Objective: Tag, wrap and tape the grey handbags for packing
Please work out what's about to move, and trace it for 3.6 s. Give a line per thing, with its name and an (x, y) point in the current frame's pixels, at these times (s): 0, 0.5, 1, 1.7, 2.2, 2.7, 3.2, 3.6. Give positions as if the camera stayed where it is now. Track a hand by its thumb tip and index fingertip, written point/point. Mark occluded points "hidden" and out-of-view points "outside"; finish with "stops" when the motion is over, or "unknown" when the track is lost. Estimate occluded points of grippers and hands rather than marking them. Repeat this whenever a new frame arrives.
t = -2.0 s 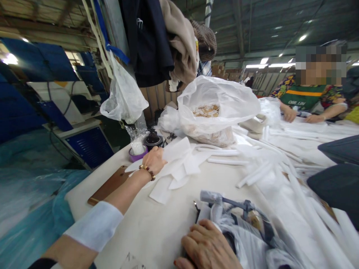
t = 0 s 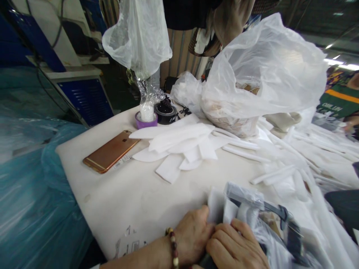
grey handbag: (264, 243) (266, 254) (256, 267) (229, 265) (231, 246) (236, 258) outside outside
left hand: (217, 222)/(210, 226) (220, 228)/(211, 232) (227, 225)/(212, 228) (185, 230)/(195, 233) outside outside (197, 261)/(194, 259) (202, 254)/(189, 256)

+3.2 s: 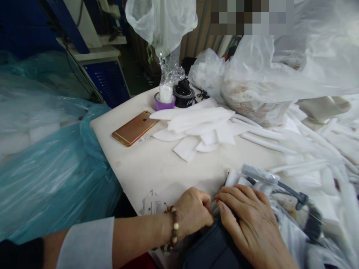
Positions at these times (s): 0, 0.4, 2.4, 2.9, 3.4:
grey handbag: (250, 235) (267, 256) hidden outside outside
left hand: (210, 225)/(208, 223) (216, 220)/(204, 219) unknown

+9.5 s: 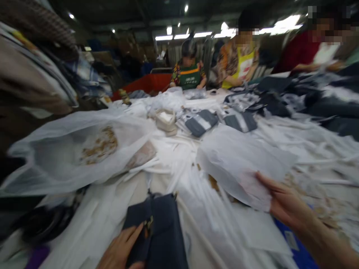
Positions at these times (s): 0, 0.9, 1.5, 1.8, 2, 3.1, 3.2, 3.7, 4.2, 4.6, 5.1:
grey handbag: (157, 233) (145, 230) (135, 227) (138, 230) (138, 231) (146, 231) (146, 232) (146, 236) (146, 240) (145, 237) (143, 236)
white tissue wrapping sheet: (241, 164) (117, 248) (132, 234) (137, 237) (136, 237) (143, 248) (143, 249) (144, 253) (139, 260) (136, 256) (135, 254)
right hand: (252, 175)/(243, 173) (152, 253)/(145, 250) (155, 219)/(154, 223) (164, 210)/(161, 216) (168, 210)/(164, 217) (149, 227)/(156, 215) (149, 227)/(157, 215) (154, 240)/(161, 224) (158, 250)/(158, 212) (162, 243)/(161, 211) (154, 244)/(155, 221)

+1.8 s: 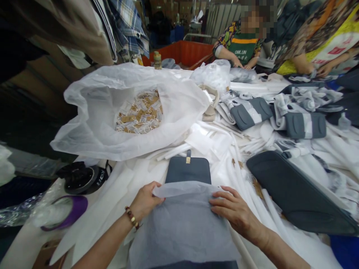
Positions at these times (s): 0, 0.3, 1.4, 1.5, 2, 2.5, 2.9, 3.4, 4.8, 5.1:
grey handbag: (185, 217) (185, 218) (186, 216) (187, 218) (188, 222) (186, 225) (187, 223) (185, 222) (190, 206) (188, 206)
white tissue wrapping sheet: (184, 224) (183, 224) (184, 233) (184, 234) (188, 240) (181, 243) (179, 240) (179, 238) (198, 224) (197, 223)
left hand: (165, 198)/(164, 191) (164, 193)/(162, 178) (189, 228)/(186, 196) (189, 227)/(184, 199) (180, 230)/(183, 212) (167, 201)/(164, 195) (167, 200)/(168, 194) (171, 203)/(177, 200) (187, 245)/(192, 206) (186, 243)/(191, 205)
right hand: (222, 209)/(213, 212) (222, 208)/(215, 213) (190, 213)/(196, 202) (190, 214)/(197, 203) (198, 230)/(202, 215) (200, 241)/(198, 200) (205, 235)/(206, 203) (198, 235)/(197, 210) (191, 158)/(190, 159) (193, 155)/(190, 157)

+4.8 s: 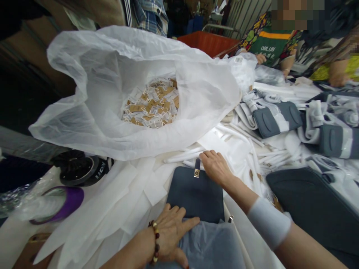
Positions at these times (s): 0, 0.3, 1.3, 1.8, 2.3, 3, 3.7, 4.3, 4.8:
grey handbag: (197, 220) (195, 219) (190, 204) (193, 208) (196, 213) (195, 240) (193, 240) outside outside
white tissue wrapping sheet: (206, 247) (206, 244) (205, 229) (204, 233) (203, 238) (200, 263) outside outside outside
left hand: outside/(200, 220) (191, 268)/(198, 219) (185, 233)/(195, 219) unknown
right hand: (203, 162)/(201, 163) (205, 159)/(200, 160) (182, 153)/(179, 151) (258, 172)/(253, 171) (260, 154)/(253, 155) (219, 229)/(211, 234) (209, 183)/(207, 176) (214, 256)/(195, 248) outside

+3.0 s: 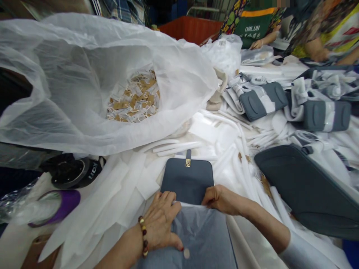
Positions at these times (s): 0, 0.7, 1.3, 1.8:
grey handbag: (188, 220) (186, 221) (184, 257) outside
white tissue wrapping sheet: (194, 239) (190, 244) outside outside
left hand: (187, 248)/(178, 213) (186, 247)/(186, 210) (182, 254)/(186, 211) (172, 230)/(175, 218)
right hand: (210, 208)/(203, 213) (199, 169)/(198, 163) (202, 230)/(186, 226) outside/(180, 267)

